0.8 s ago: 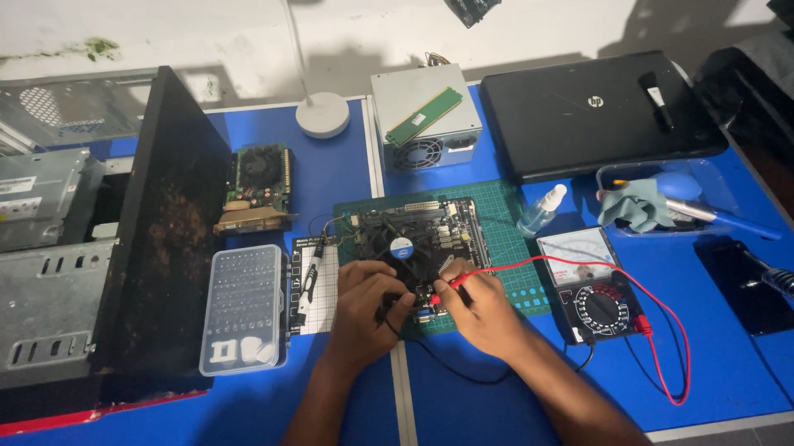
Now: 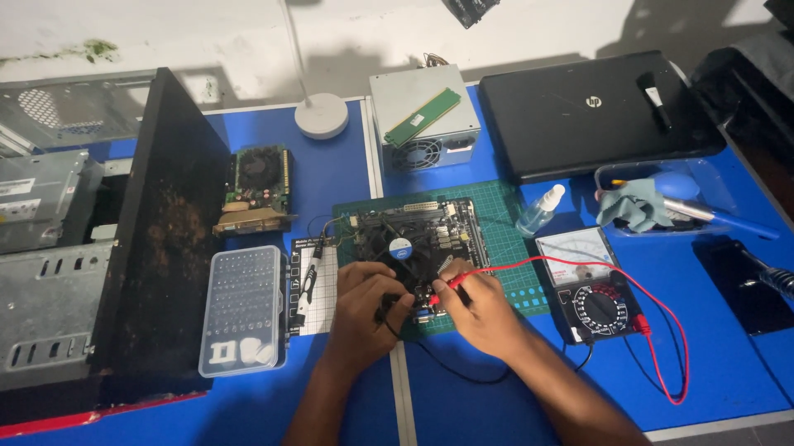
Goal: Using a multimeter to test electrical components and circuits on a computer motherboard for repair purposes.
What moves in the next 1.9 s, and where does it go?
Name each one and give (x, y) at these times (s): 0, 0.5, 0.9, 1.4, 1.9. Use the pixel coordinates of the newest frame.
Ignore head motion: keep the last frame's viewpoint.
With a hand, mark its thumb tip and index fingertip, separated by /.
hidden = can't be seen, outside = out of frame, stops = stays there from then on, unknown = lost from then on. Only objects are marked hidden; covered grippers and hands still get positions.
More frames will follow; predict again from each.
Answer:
right hand: (437, 284)/(449, 298) (436, 284)/(449, 299) (456, 268)/(459, 271) (449, 274)/(453, 286) (442, 278)/(448, 293)

